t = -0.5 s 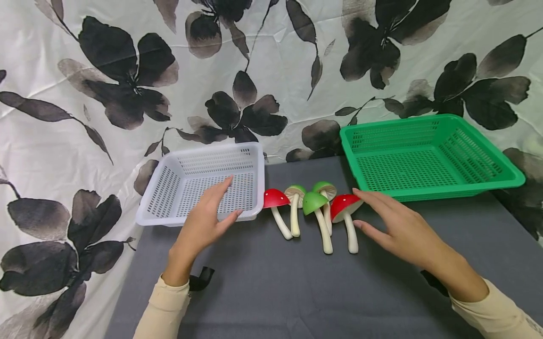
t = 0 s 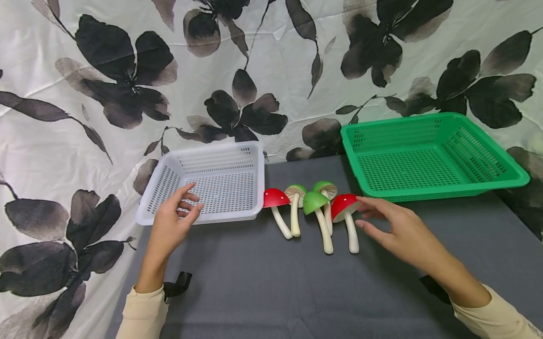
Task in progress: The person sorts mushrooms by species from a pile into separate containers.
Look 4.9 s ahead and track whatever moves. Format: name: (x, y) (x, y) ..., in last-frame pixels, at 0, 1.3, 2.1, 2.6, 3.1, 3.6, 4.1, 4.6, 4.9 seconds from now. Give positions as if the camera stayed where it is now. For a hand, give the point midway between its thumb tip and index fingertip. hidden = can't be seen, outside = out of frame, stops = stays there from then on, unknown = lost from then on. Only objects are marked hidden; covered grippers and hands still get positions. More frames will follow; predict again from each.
red-capped toy mushroom: (349, 217) (349, 217) (349, 217) (349, 215) (348, 215) (348, 214) (347, 213) (345, 207) (342, 199)
left hand: (205, 195) (169, 219) stops
right hand: (364, 212) (365, 218) (361, 221) (356, 222) (356, 220) (355, 222) (355, 219) (354, 214) (352, 206)

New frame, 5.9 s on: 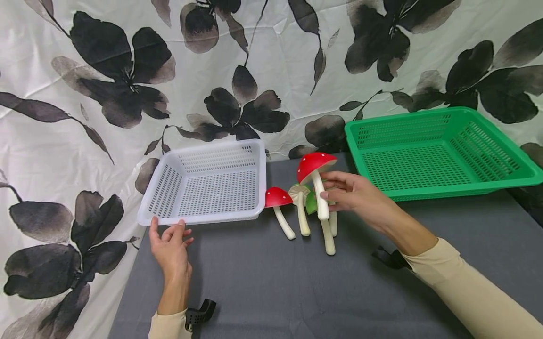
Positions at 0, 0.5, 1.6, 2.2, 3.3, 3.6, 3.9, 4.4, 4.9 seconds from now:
red-capped toy mushroom: (317, 179) (297, 173) (257, 162) (240, 164) (212, 183) stops
right hand: (325, 184) (306, 179) (266, 171) (250, 173) (256, 166) (265, 168) (270, 172) (278, 184) (282, 205)

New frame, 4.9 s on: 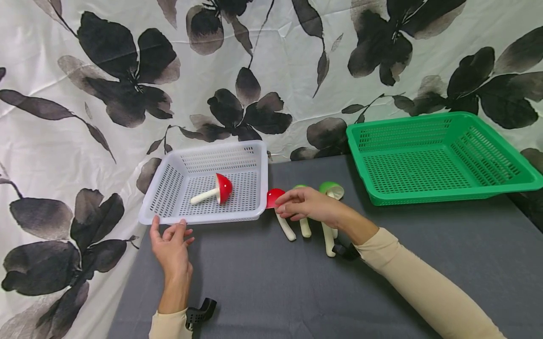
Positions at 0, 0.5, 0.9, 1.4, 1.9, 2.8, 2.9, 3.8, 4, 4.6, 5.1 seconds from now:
red-capped toy mushroom: (278, 209) (278, 209) (278, 209) (280, 209) (279, 209) (280, 206) (280, 205) (287, 194) (289, 189) (285, 177) (275, 173)
right hand: (284, 207) (288, 213) (285, 220) (287, 226) (290, 220) (289, 215) (289, 214) (296, 202) (297, 197) (293, 186) (284, 182)

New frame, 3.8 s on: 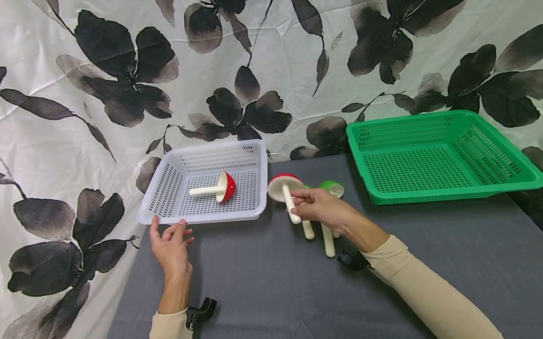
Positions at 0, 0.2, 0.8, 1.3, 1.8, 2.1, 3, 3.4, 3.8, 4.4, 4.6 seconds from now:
red-capped toy mushroom: (287, 194) (289, 189) (284, 177) (274, 172) (266, 170) (259, 168) (245, 167) (240, 177) stops
right hand: (296, 201) (297, 196) (293, 185) (283, 181) (274, 179) (267, 177) (253, 177) (252, 184) (263, 185) (277, 188) (280, 189)

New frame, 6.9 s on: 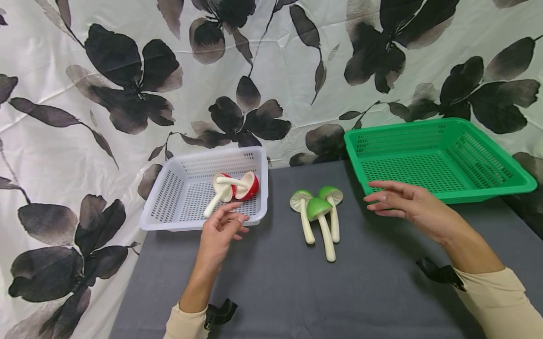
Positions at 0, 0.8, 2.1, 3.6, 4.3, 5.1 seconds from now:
left hand: (249, 211) (281, 221) (297, 224) (299, 221) (301, 216) (312, 218)
right hand: (381, 190) (447, 188) (496, 188) stops

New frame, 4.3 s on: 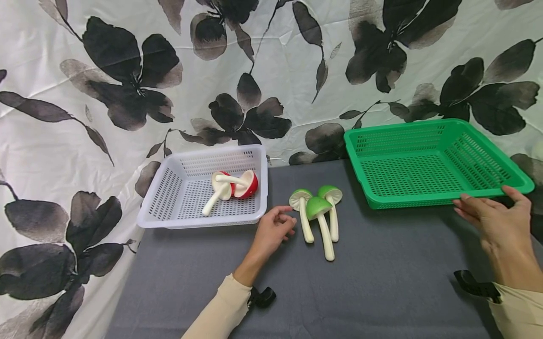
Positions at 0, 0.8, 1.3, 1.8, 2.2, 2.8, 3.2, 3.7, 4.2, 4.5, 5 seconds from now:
green-capped toy mushroom: (303, 210) (303, 210) (302, 210) (299, 205) (298, 199) (304, 191) (312, 185) (325, 175) (338, 165) (346, 160) (358, 153)
left hand: (301, 215) (311, 217) (310, 216) (306, 211) (307, 207) (312, 199) (320, 193) (333, 183) (347, 173) (355, 167) (367, 159)

